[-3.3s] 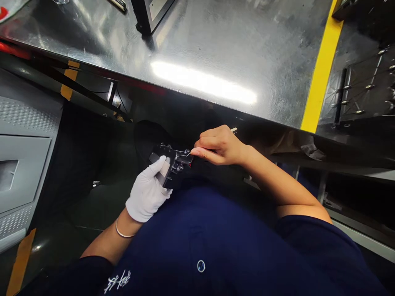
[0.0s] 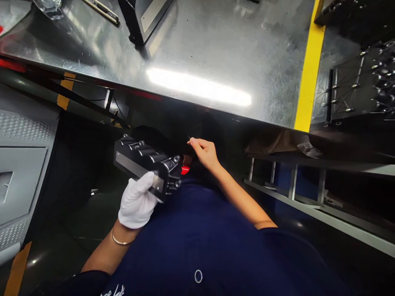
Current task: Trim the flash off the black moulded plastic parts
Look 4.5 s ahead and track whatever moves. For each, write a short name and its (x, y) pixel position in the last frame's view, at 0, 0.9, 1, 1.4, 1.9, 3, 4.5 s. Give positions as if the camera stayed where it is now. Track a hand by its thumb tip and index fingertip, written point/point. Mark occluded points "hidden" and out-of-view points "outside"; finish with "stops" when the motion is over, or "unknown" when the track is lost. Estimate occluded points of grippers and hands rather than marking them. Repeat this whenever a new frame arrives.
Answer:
black moulded plastic part: (148, 166) (146, 159) (142, 158) (141, 159) (167, 161) (180, 156) (178, 178)
slim metal trimming knife: (199, 146) (206, 148) (202, 153) (207, 159) (212, 153) (207, 168) (203, 167)
left hand: (156, 165)/(154, 157) (162, 159)/(160, 155) (163, 158)/(159, 153) (165, 162)/(162, 154) (173, 163)/(173, 167) (169, 159)/(172, 156) (173, 161)/(169, 167)
right hand: (190, 137)/(186, 144) (189, 147)/(190, 144) (189, 150)/(186, 150) (184, 162)/(190, 167) (188, 187)/(200, 167) (184, 176)/(180, 153) (189, 170)/(204, 179)

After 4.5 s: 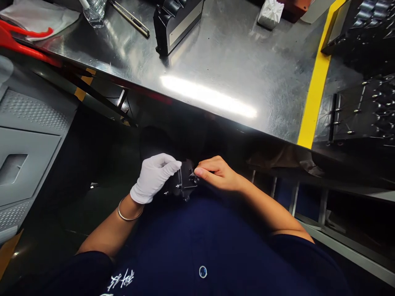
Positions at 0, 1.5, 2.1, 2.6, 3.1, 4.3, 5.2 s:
black moulded plastic part: (183, 178) (182, 171) (176, 169) (175, 170) (178, 165) (218, 85) (201, 20)
slim metal trimming knife: (209, 171) (210, 167) (212, 159) (208, 161) (208, 166) hidden hidden
left hand: (181, 162)/(176, 167) (179, 152)/(175, 162) (174, 144)/(173, 160) (172, 145)/(169, 163) (173, 146)/(167, 160) (175, 132)/(171, 127) (184, 147)/(184, 145)
right hand: (196, 171)/(208, 182) (192, 178)/(206, 177) (195, 157)/(195, 159) (192, 160)/(191, 164) (194, 168)/(196, 176) (210, 98)/(223, 78) unknown

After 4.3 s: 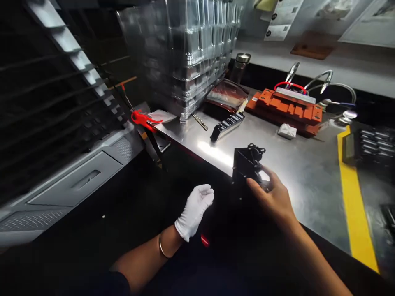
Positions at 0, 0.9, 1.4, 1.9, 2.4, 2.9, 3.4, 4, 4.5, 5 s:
black moulded plastic part: (248, 169) (240, 130) stops
black moulded plastic part: hidden hidden hidden (237, 196) (230, 205) (230, 204) stops
slim metal trimming knife: hidden hidden hidden (261, 209) (271, 199) (275, 194) (275, 204) (277, 208) (273, 213) (272, 214)
left hand: (214, 194)/(208, 188) (211, 208)/(211, 206) unknown

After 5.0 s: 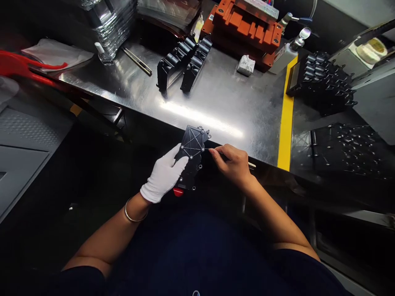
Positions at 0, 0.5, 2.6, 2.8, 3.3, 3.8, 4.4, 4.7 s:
black moulded plastic part: (191, 157) (194, 157) (147, 180) (154, 163) (123, 155) (113, 161) (120, 157) (147, 159)
slim metal trimming knife: (230, 157) (228, 167) (196, 172) (202, 173) (181, 179) (187, 175) (188, 176) (190, 185)
right hand: (211, 150)/(212, 155) (212, 155)/(210, 161) (184, 170)/(183, 161) (179, 175)/(181, 161) (175, 173)/(174, 172) (180, 170)/(180, 173) (179, 173)/(175, 171) (181, 181)/(177, 180)

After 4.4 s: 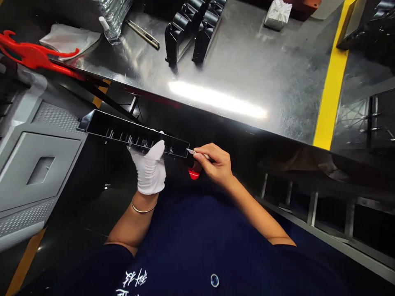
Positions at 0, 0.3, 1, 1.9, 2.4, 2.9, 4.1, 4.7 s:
black moulded plastic part: (135, 136) (161, 140) (180, 174) (171, 179) (180, 178) (183, 164) (190, 165) (184, 170)
slim metal trimming knife: (204, 156) (206, 165) (218, 135) (212, 145) (217, 151) (224, 145) (232, 159) (231, 162)
left hand: (162, 144)/(141, 128) (163, 138)/(165, 138) (185, 171)/(190, 153) (174, 173)/(186, 182) (185, 173)/(192, 160) (187, 162)/(180, 152) (192, 178)/(183, 160) (180, 173)/(182, 160)
right hand: (195, 153)/(190, 151) (197, 161)/(193, 160) (207, 132)/(205, 133) (204, 142)/(199, 143) (201, 144)/(197, 151) (212, 146)/(208, 147) (205, 178)/(222, 171) (210, 164)/(215, 168)

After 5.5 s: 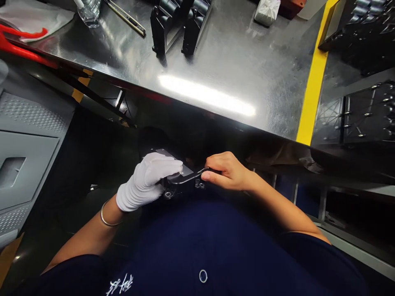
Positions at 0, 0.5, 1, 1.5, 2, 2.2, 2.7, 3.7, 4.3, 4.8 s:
black moulded plastic part: (178, 172) (175, 173) (174, 175) (173, 171) (180, 146) (167, 150) (169, 155) (173, 171) (167, 162) (167, 157)
slim metal trimming knife: (209, 169) (214, 156) (213, 158) (212, 166) (211, 160) (198, 161) (198, 154) (197, 157) (207, 171) (208, 164)
left hand: (178, 181)/(182, 173) (176, 174)/(177, 160) (177, 172)/(180, 161) (176, 169)/(177, 157) (166, 149)/(157, 138) (170, 149)/(172, 146) (167, 151)/(173, 146) (173, 167)/(177, 165) (171, 167)/(176, 159) (172, 160)/(175, 155)
right hand: (202, 176)/(216, 180) (193, 187)/(204, 169) (193, 182)/(207, 169) (202, 188)/(214, 178) (198, 150)/(197, 155) (193, 150)/(187, 150) (192, 149)/(191, 151) (194, 151)/(195, 158) (191, 192)/(202, 181) (190, 178)/(202, 172)

